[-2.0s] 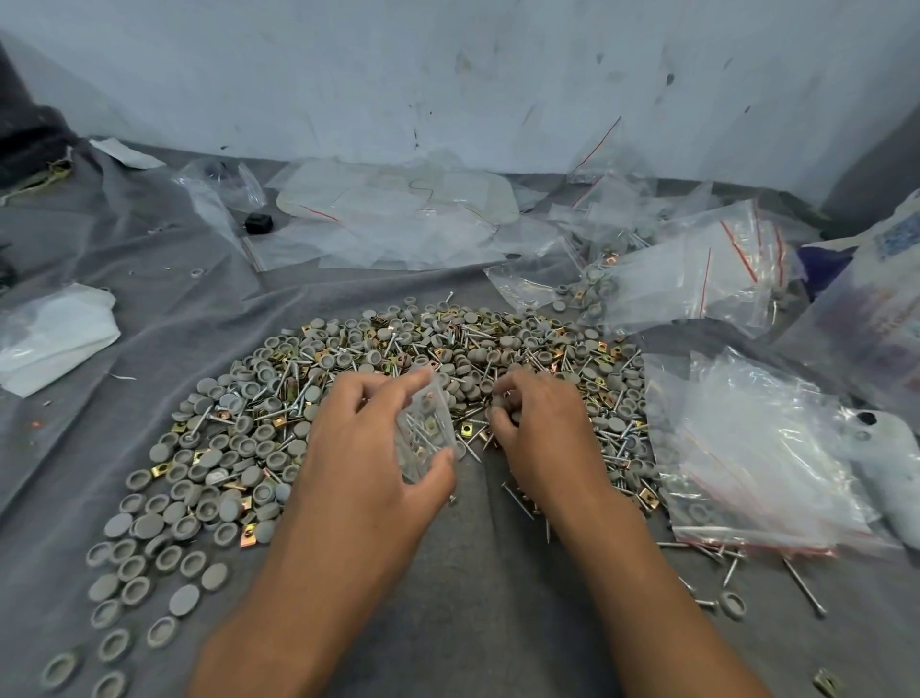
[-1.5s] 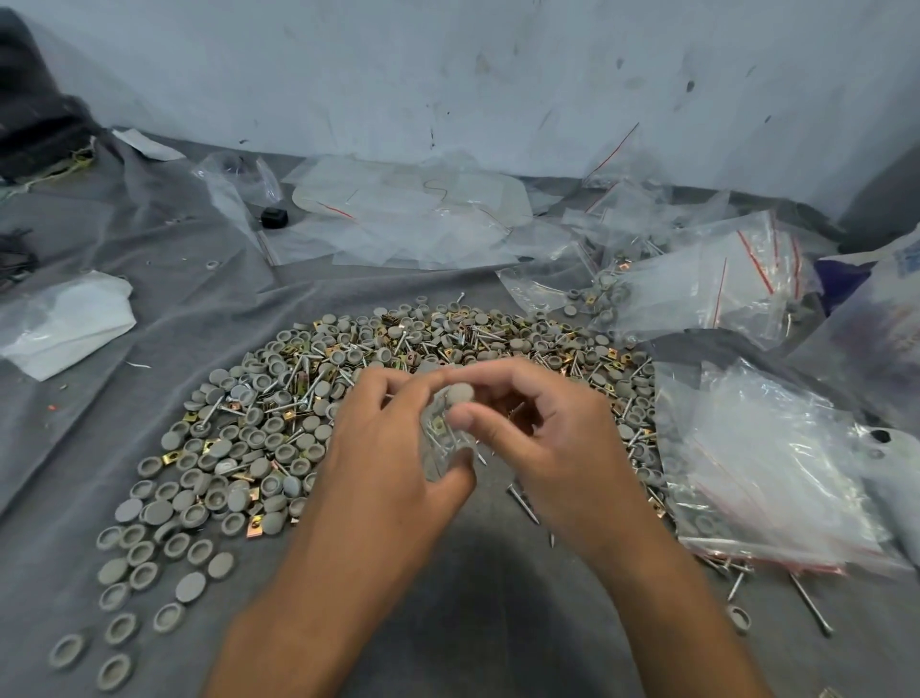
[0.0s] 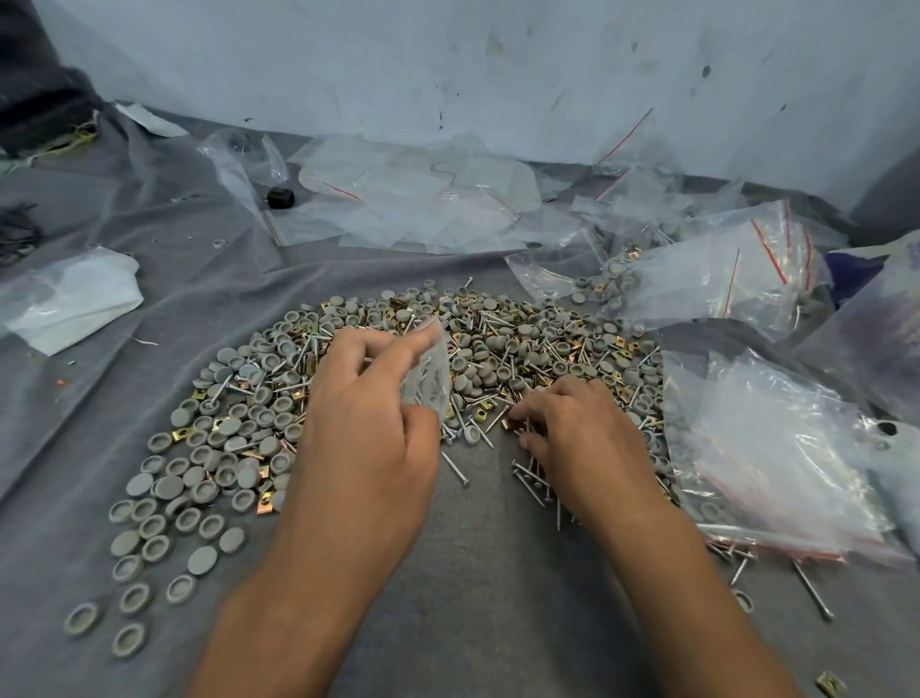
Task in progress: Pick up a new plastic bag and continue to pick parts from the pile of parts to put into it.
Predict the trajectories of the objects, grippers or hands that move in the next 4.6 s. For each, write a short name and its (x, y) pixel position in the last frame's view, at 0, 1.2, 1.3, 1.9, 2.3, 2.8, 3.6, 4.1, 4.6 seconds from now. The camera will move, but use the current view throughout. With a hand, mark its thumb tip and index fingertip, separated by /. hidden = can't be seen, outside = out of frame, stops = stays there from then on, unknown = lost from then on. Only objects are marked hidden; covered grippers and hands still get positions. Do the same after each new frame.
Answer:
clear zip bag filled with parts: (428, 377) (446, 391) (446, 393) (451, 394) (454, 414) (444, 409) (462, 418) stops
brass clip nut: hidden hidden hidden hidden (483, 385) (493, 378) (479, 400) (493, 387) (478, 406)
left hand: (410, 394)/(435, 314) (463, 406)/(462, 324) (465, 406)/(464, 324) (473, 407)/(473, 328) (495, 398)/(490, 352) (485, 379)/(482, 376) (496, 428)/(502, 359) (494, 403)/(498, 371) (508, 436)/(497, 366)
right hand: (518, 427)/(507, 399) (496, 419)/(501, 403) (502, 406)/(502, 397) (498, 375)/(497, 364) (511, 381)/(497, 360) (503, 376)/(487, 372) (497, 404)/(483, 379) (500, 397)/(509, 371) (499, 410)/(493, 374)

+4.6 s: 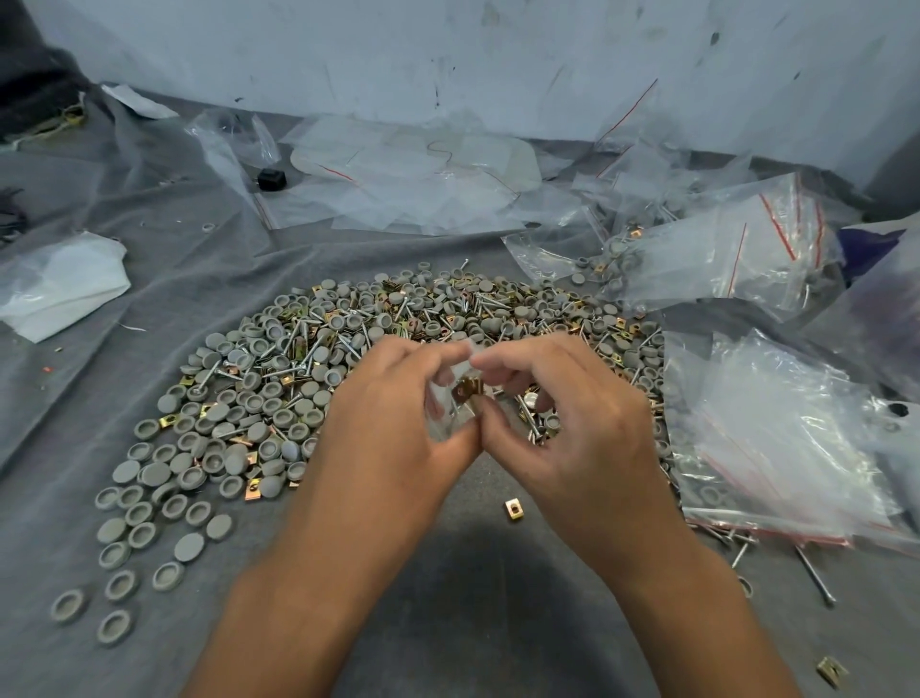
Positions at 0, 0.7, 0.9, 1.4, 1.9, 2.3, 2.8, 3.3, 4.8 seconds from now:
clear zip bag filled with parts: (448, 400) (404, 352) (403, 352) (398, 351) (405, 358) (409, 360) (415, 359) (430, 381) (370, 341)
left hand: (496, 420)/(486, 348) (420, 350)/(417, 291) (424, 352)/(417, 291) (413, 358)/(408, 292) (423, 360)/(417, 293) (432, 362)/(427, 293) (432, 368)/(430, 301) (469, 398)/(460, 320) (393, 342)/(380, 278)
right hand: (488, 393)/(480, 356) (497, 448)/(491, 440) (495, 382)/(477, 373) (486, 376)/(482, 376) (498, 381)/(490, 370) (503, 356)/(490, 347) (482, 382)/(491, 385) (444, 375)/(443, 356) (468, 416)/(474, 393)

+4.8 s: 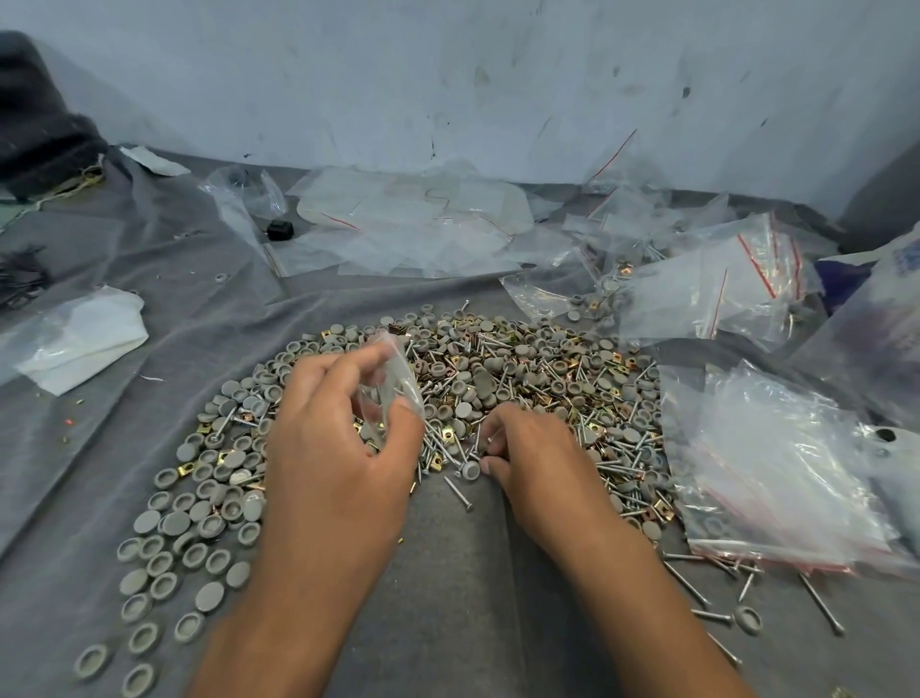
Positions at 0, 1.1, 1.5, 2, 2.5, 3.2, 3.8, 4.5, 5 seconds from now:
clear zip bag filled with parts: (388, 391) (392, 396) (391, 398) (399, 400) (435, 427) (453, 432) (477, 447) (476, 451) (516, 426)
silver screw: hidden (490, 454) (483, 441) (472, 420) (455, 390) hidden hidden hidden hidden
left hand: (410, 391)/(396, 332) (410, 390)/(398, 334) (407, 389)/(394, 336) (420, 397)/(405, 337) (472, 434)/(462, 365) (498, 437)/(481, 369) (459, 396)/(414, 347) (472, 407)/(435, 370) (457, 407)/(425, 391)
right hand: (476, 455)/(481, 432) (480, 459)/(486, 451) (479, 428)/(456, 397) (453, 439)/(451, 428) (464, 385)/(463, 382) (495, 380)/(478, 358) (510, 379)/(496, 373) (483, 396)/(473, 395) (533, 381)/(512, 382)

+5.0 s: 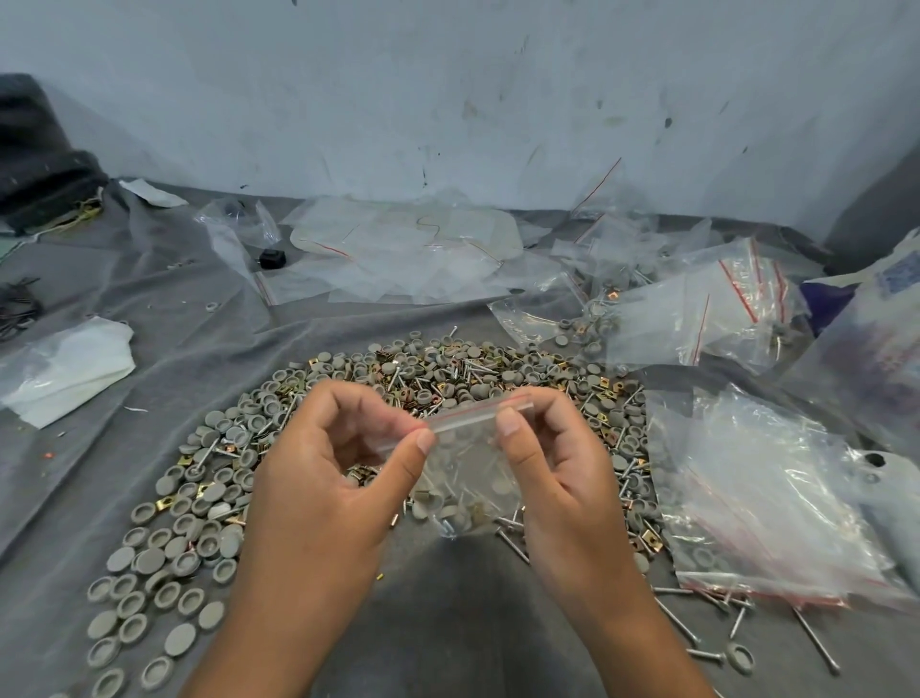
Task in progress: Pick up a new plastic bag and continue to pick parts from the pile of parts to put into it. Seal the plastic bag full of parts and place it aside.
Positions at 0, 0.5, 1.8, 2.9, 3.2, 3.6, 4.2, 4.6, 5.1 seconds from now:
clear zip bag filled with parts: (467, 468) (459, 481) (469, 472) (471, 441) (645, 280) (680, 351) stops
clear zip bag with red strip: hidden hidden hidden hidden hidden hidden (668, 450) (487, 450) (457, 438)
left hand: (430, 440)/(397, 425) (448, 441)/(375, 442) (442, 446)/(353, 433) (428, 412)/(386, 377) (438, 406)/(413, 372) (435, 401)/(418, 365) (558, 433)/(536, 429) (478, 425)/(477, 443) (415, 440)/(452, 434)
right hand: (505, 413)/(485, 414) (474, 428)/(498, 396) (512, 424)/(547, 397) (482, 377)/(487, 375) (693, 233)/(717, 219) (709, 587)/(713, 527) (668, 404)/(625, 417) (499, 430)/(488, 400) (549, 520)/(543, 488)

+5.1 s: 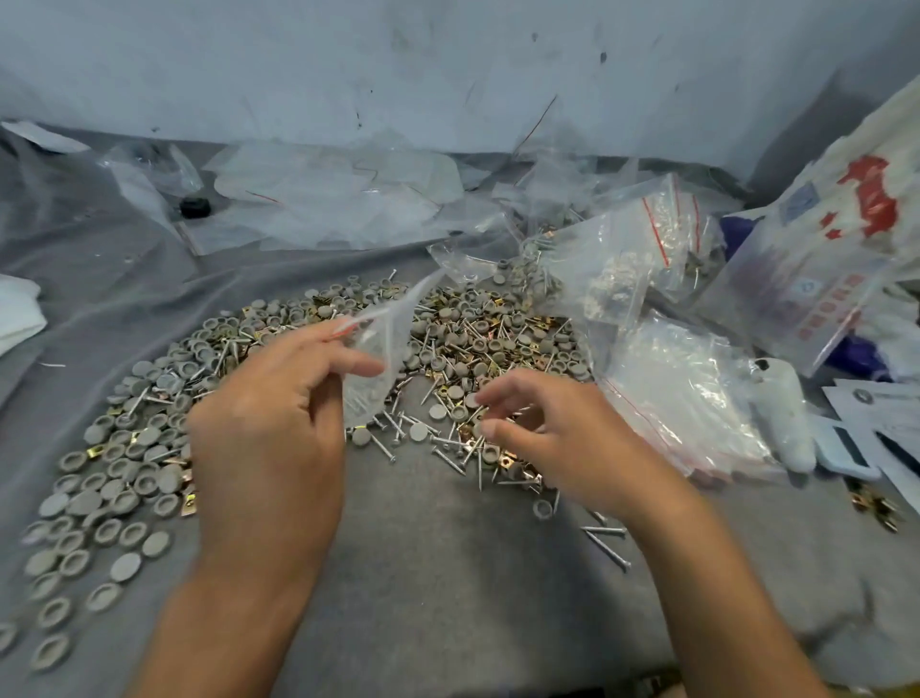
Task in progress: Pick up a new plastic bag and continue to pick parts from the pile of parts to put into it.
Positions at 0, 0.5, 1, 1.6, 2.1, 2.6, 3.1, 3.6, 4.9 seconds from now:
clear zip bag with red strip: (374, 353) (384, 396) (395, 395) (406, 393) (410, 391) (413, 397) (411, 396) (408, 396) (361, 366)
left hand: (332, 356)/(369, 349) (431, 427)/(435, 363) (462, 438)/(448, 351) (455, 432)/(437, 335) (455, 429)/(437, 332) (472, 443)/(450, 340) (468, 442)/(445, 333) (463, 439)/(440, 333) (305, 364)/(358, 305)
right hand: (472, 428)/(466, 401) (575, 424)/(565, 415) (469, 400)/(454, 389) (563, 385)/(554, 372) (545, 370)/(540, 352) (481, 375)/(485, 356) (548, 427)/(552, 407) (529, 425)/(530, 420) (484, 425)/(485, 413)

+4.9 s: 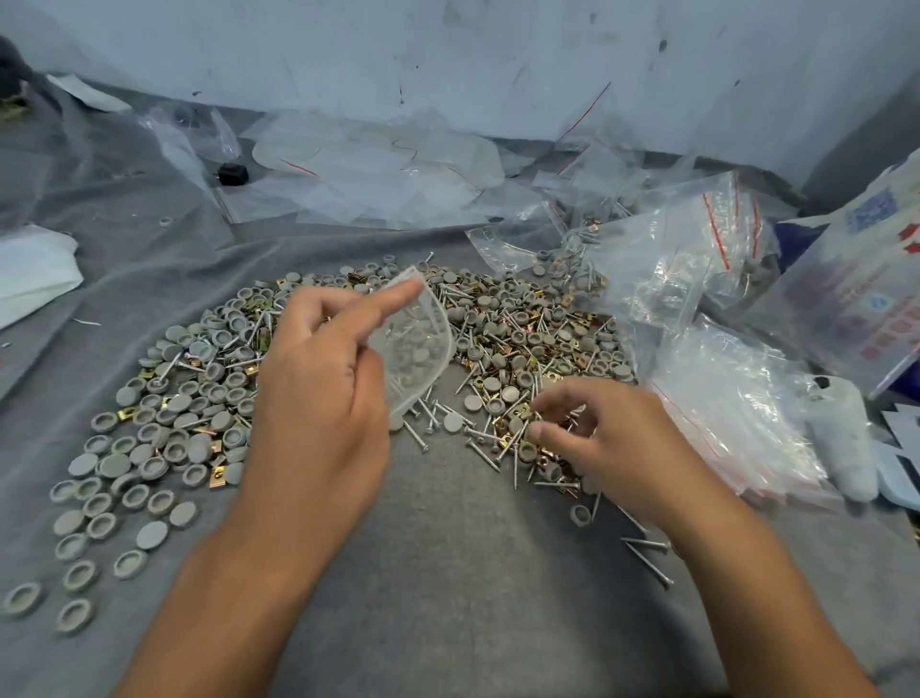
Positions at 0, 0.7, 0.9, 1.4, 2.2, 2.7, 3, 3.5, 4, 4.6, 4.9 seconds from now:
clear zip bag with red strip: (411, 348) (417, 363) (426, 372) (439, 378) stops
brass clip nut: hidden hidden hidden hidden (527, 435) (451, 419) hidden hidden hidden hidden hidden
left hand: (353, 341)/(413, 283) (447, 383)/(427, 293) (459, 388)/(442, 296) (473, 406)/(455, 307) (475, 408)/(457, 310) (480, 422)/(475, 325) (478, 411)/(454, 309) (473, 411)/(452, 308) (473, 408)/(451, 308) (482, 414)/(460, 312) (479, 415)/(453, 310)
right hand: (525, 421)/(526, 409) (538, 445)/(536, 429) (522, 440)/(526, 433) (523, 418)/(514, 390) (518, 442)/(529, 431) (454, 411)/(454, 386) (520, 380)/(524, 370) (508, 455)/(509, 433) (492, 416)/(490, 412) (489, 350)/(473, 333) (498, 343)/(493, 334)

